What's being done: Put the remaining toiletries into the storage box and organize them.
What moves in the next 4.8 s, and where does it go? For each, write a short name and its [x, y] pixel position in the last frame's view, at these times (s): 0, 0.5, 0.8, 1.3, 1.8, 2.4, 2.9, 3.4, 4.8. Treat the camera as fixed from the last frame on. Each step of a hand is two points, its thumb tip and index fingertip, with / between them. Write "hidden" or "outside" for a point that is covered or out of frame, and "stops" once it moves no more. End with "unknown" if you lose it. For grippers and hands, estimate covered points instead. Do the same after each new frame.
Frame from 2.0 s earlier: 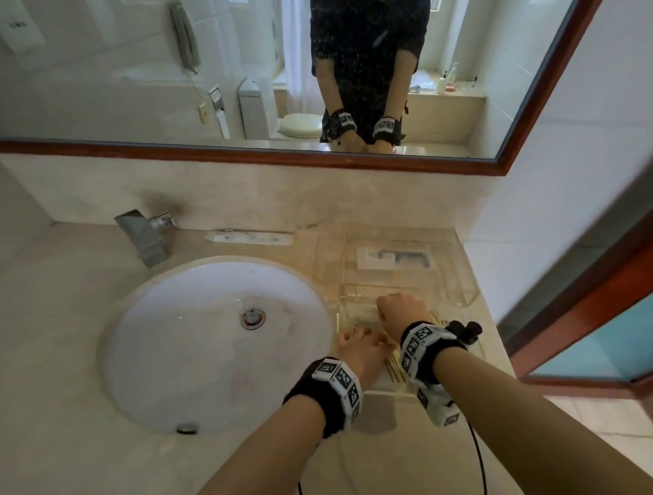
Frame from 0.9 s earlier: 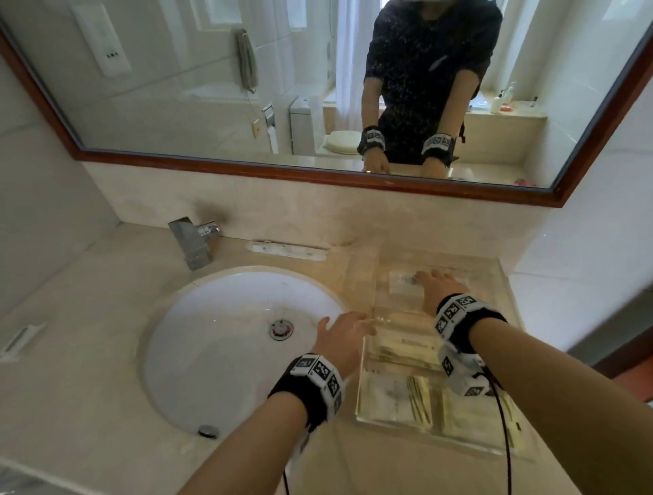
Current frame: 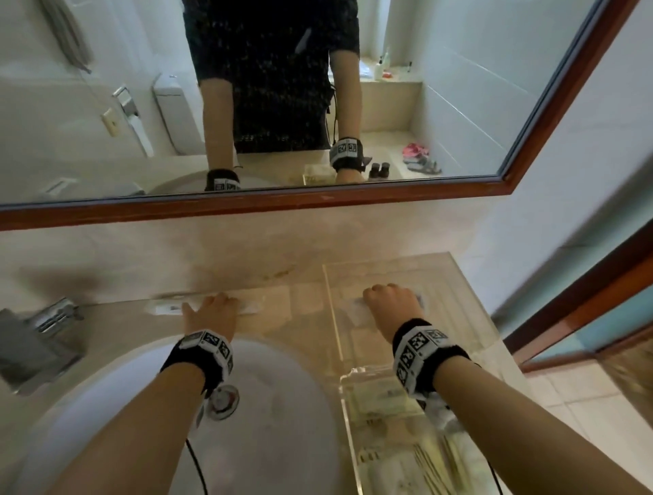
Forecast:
long white toothbrush packet: [204, 305] [273, 321] [287, 337] [303, 375] [410, 356] [435, 390] [396, 385] hidden hidden
clear packet with dark comb: [384, 307] [378, 349] [405, 386] [383, 409] [415, 413] stops
left hand: [221, 310]/[235, 299] [250, 347]/[264, 338] [266, 376]/[279, 368] [278, 416]/[292, 414] [375, 391]/[393, 389] [429, 383]/[429, 365] [377, 397]/[376, 381] [256, 425]/[270, 383] outside
right hand: [379, 301]/[372, 295] [387, 323]/[374, 312] [401, 364]/[404, 366] [400, 392]/[387, 382] [426, 372]/[411, 365] [471, 342]/[458, 336] [422, 392]/[410, 378] [346, 373]/[331, 366] outside

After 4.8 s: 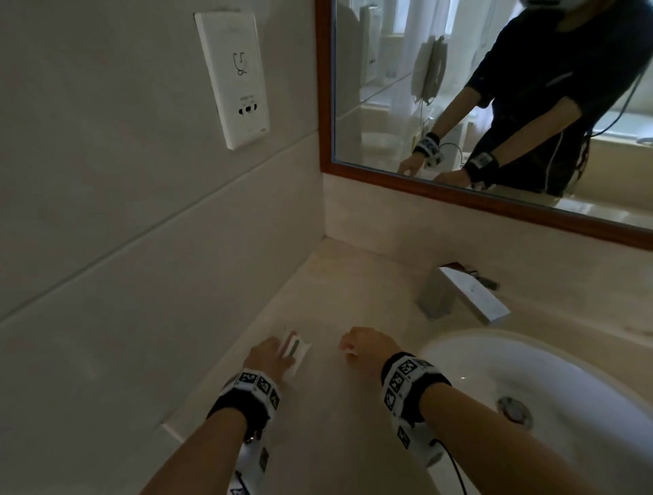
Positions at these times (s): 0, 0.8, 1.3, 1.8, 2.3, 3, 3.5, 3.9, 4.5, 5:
small white packet with red stripe: [294, 352] outside outside outside outside outside hidden hidden hidden hidden
left hand: [293, 357]/[283, 356] [621, 445]/[604, 446] outside outside outside outside outside outside outside outside
right hand: [347, 349]/[340, 343] [643, 443]/[631, 426] outside outside outside outside outside outside outside outside

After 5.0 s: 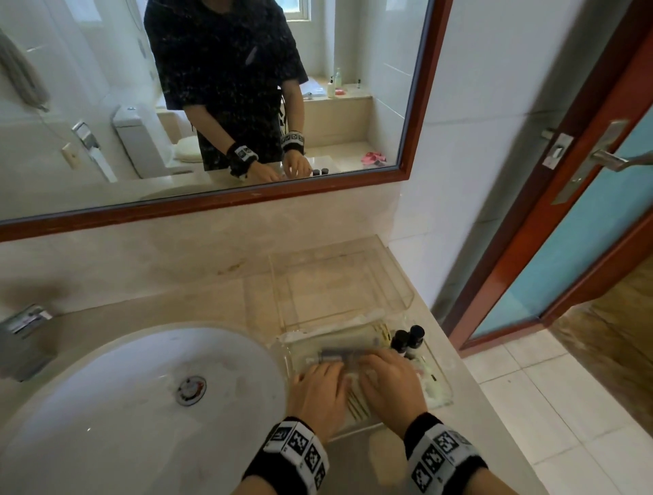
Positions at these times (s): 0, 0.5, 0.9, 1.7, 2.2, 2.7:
long white toothbrush packet: [332, 326] [332, 328] [336, 329] [336, 330] [344, 331] [337, 331]
left hand: [347, 370]/[345, 356] [322, 347]/[289, 321] [328, 349]/[304, 322] [323, 352]/[323, 325] [339, 373]/[340, 347] [333, 355]/[338, 329]
right hand: [361, 380]/[356, 384] [355, 343]/[366, 309] [349, 346]/[370, 330] [339, 348]/[374, 319] [340, 345]/[356, 325] [347, 346]/[346, 317]

